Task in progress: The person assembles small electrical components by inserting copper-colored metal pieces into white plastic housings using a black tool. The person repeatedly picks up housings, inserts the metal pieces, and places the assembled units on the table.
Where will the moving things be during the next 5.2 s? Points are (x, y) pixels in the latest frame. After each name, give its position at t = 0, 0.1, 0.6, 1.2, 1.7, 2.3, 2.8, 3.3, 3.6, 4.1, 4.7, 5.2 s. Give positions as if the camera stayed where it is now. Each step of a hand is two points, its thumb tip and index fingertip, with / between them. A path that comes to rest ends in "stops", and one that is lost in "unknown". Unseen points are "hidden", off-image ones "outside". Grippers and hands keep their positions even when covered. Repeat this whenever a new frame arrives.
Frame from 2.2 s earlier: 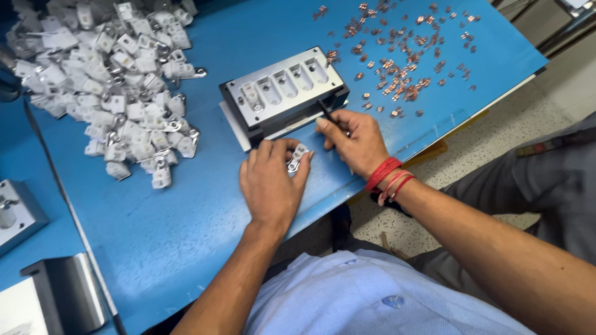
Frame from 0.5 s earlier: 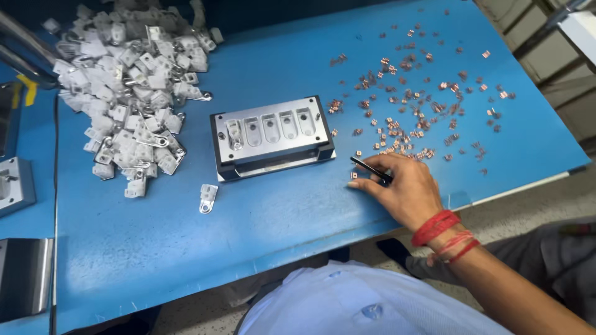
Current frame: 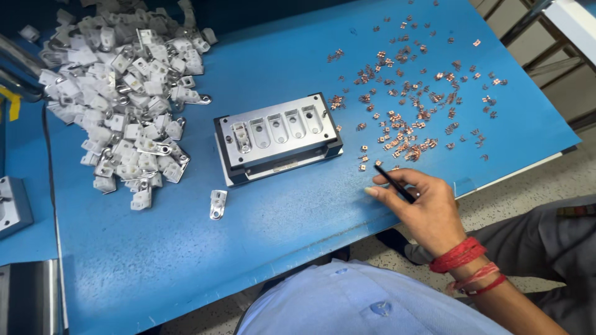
black tweezers: (396, 185) (401, 183) (396, 169) (402, 169) (404, 190) (387, 196) (359, 229) (329, 209) (360, 134) (403, 143) (347, 211) (338, 167)
white plastic housing: (218, 204) (218, 204) (218, 204) (218, 204) (218, 204) (218, 204) (218, 204) (218, 204) (218, 204) (218, 204) (237, 212) (301, 190)
bunch of small black plastic pieces: hidden hidden (317, 155) (323, 203) (319, 204) (296, 203) stops
small black plastic piece: hidden hidden hidden hidden hidden (352, 196) (327, 231) (294, 214) (329, 143) (367, 150) (317, 223) hidden
right hand: (374, 194)/(378, 183) (378, 192)/(382, 183) (378, 178)/(384, 166) (389, 186)/(389, 178) (388, 202)/(385, 192) (367, 207)/(367, 191) (334, 236)/(336, 219) (301, 225)/(304, 207) (345, 156)/(347, 146) (377, 156)/(375, 141) (333, 232)/(333, 214) (320, 195)/(323, 188)

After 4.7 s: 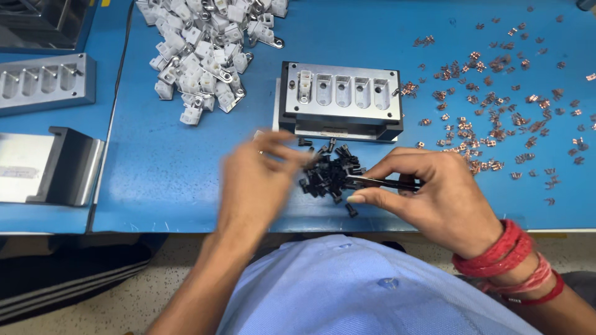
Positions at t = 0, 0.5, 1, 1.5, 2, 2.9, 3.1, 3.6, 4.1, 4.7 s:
black tweezers: (384, 183) (392, 135) (488, 153) (490, 134) (451, 111) (479, 125) (481, 120) (447, 119) (385, 146) (376, 113)
white plastic housing: (270, 154) (348, 146) (368, 155) (334, 78) (322, 87) stops
small black plastic piece: hidden hidden hidden hidden hidden (403, 133) (405, 131) (394, 142) (340, 165) (314, 115)
left hand: (309, 162)/(296, 144) (350, 170)/(356, 139) (382, 169)/(385, 146) (353, 94)/(333, 71) (354, 174)/(351, 145) (384, 140)/(386, 132) (385, 134)/(395, 130) (380, 141)/(388, 138) (293, 156)/(299, 147) (298, 123)/(286, 107)
right hand: (362, 199)/(367, 182) (362, 158)/(367, 154) (458, 164)/(477, 147) (461, 134)/(475, 118) (437, 121)/(430, 115) (434, 138)/(423, 122) (434, 126)/(418, 120) (416, 135)/(404, 138) (358, 172)/(355, 163) (333, 122)/(332, 118)

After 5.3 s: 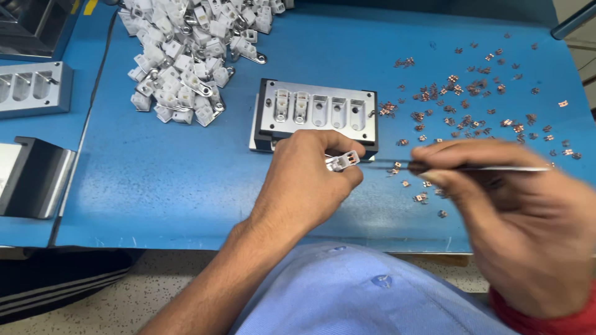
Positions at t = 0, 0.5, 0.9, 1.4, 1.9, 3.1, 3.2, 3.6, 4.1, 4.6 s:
black tweezers: (456, 167) (469, 140) (462, 171) (410, 170) (437, 148) (372, 143) (371, 141) (372, 168) (392, 167) (482, 142)
white plastic housing: (344, 161) (323, 103) (316, 99) (321, 109) stops
white plastic housing: hidden hidden hidden hidden hidden (282, 141) (301, 151) (324, 166) (321, 167) (339, 103)
small black plastic piece: hidden hidden hidden hidden (383, 160) (326, 161) (324, 158) hidden hidden hidden
left hand: (354, 173)/(356, 155) (332, 120)/(326, 97) (326, 108)/(317, 79) (357, 193)/(351, 178) (370, 157)/(381, 148) (295, 144)/(287, 131) (315, 164)/(314, 140) (332, 176)/(336, 159) (332, 181)/(341, 159) (347, 118)/(340, 89)
right hand: (429, 182)/(426, 167) (451, 151)/(455, 132) (451, 173)/(453, 157) (387, 180)/(393, 161) (386, 163)/(398, 153) (323, 177)/(338, 173) (326, 170)/(340, 169) (362, 177)/(355, 170) (366, 170)/(370, 150) (453, 141)/(471, 124)

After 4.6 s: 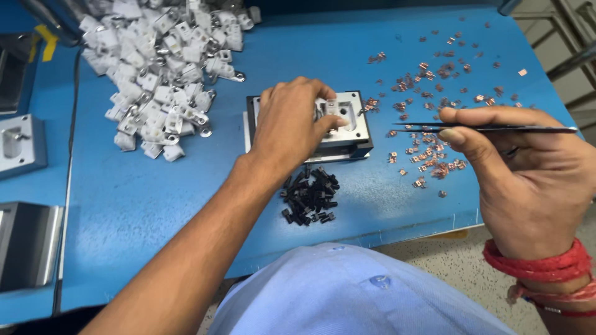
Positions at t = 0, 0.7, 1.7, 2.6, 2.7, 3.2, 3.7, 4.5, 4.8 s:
black tweezers: (484, 128) (481, 162) (424, 144) (309, 181) (306, 182) (321, 166) (355, 146) (428, 173) (426, 182)
white plastic housing: hidden hidden hidden hidden hidden (177, 121) (310, 174) (343, 190) (328, 190)
small black plastic piece: hidden hidden (327, 192) (288, 170) (286, 167) (283, 169) (319, 161) hidden hidden
left hand: (343, 123)/(330, 96) (329, 130)/(306, 101) (334, 191)/(319, 190) (279, 170)/(289, 165) (276, 168)/(288, 165) (207, 124)/(174, 107) (319, 188)/(316, 155) (359, 198)/(355, 176) (341, 204)/(340, 180)
right hand: (456, 131)/(470, 112) (464, 164)/(464, 148) (408, 157)/(399, 145) (301, 181)/(282, 146) (297, 181)/(278, 144) (297, 178)/(293, 152) (330, 169)/(328, 143) (398, 205)/(399, 191) (406, 194)/(408, 178)

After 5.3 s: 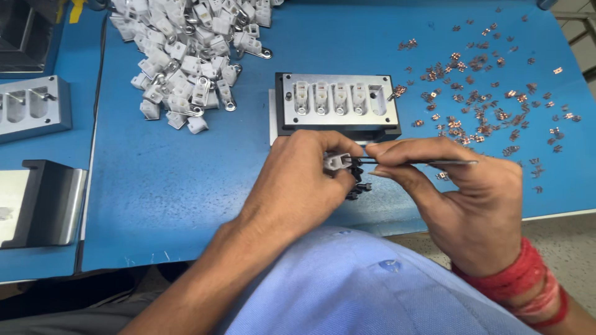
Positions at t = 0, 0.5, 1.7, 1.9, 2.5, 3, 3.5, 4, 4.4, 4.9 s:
black tweezers: (414, 161) (426, 96) (384, 124) (371, 124) (459, 170) (494, 176) (476, 168) (440, 139) (427, 146) (426, 150)
five-slot metal fixture plate: (340, 99) (340, 99) (58, 176) (4, 191) stops
five-slot metal fixture plate: (26, 106) (26, 106) (26, 106) (26, 106) (101, 54) (343, 94) stops
white plastic housing: (338, 162) (398, 101) (64, 169) (5, 181) hidden hidden hidden hidden hidden hidden
small black plastic piece: hidden hidden hidden hidden hidden hidden hidden hidden (370, 155) (392, 176)
left hand: (346, 177)/(356, 156) (371, 148)/(362, 131) unknown
right hand: (384, 160)/(387, 140) (390, 121)/(403, 99) (368, 129)/(363, 126) (352, 129)/(348, 126) (442, 174)/(435, 167) (481, 180)/(469, 173) (452, 171)/(454, 164) (410, 146)/(417, 138) (387, 169)/(394, 152) (394, 189)/(391, 167)

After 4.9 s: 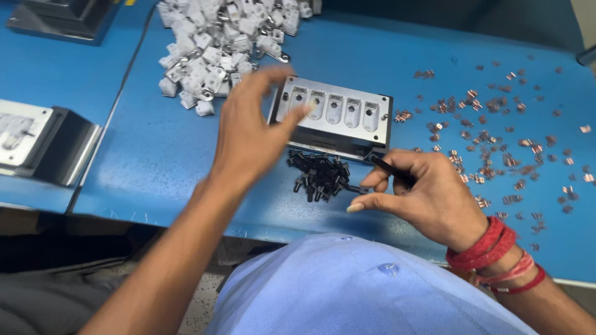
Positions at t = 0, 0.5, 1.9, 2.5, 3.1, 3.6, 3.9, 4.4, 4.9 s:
black tweezers: (393, 170) (387, 189) (407, 159) (444, 178) (424, 157) (386, 178) (381, 143) (325, 176) (336, 152)
white plastic housing: hidden hidden (326, 152) (293, 102) stops
white plastic housing: hidden hidden (184, 117) (184, 117) (184, 117) (184, 117) (184, 117) (184, 117) (272, 148)
small black plastic piece: hidden hidden hidden hidden hidden (294, 153) (332, 145) (289, 183) (277, 159)
small copper contact: hidden hidden hidden hidden hidden (353, 180) (338, 149) hidden hidden
left hand: (311, 110)/(289, 77) (250, 91)/(223, 62) (336, 166)/(347, 146) (291, 112)/(278, 82) (292, 178)/(294, 158) (301, 160)/(293, 150) (314, 146)/(330, 141) (241, 162)/(258, 140) (254, 134)/(263, 120)
right hand: (353, 203)/(358, 182) (355, 211)/(366, 203) (371, 159)/(375, 143) (431, 174)/(421, 164) (395, 165)/(411, 159) (361, 191)/(359, 173) (349, 152)/(352, 116) (302, 195)/(302, 171) (303, 169)/(310, 159)

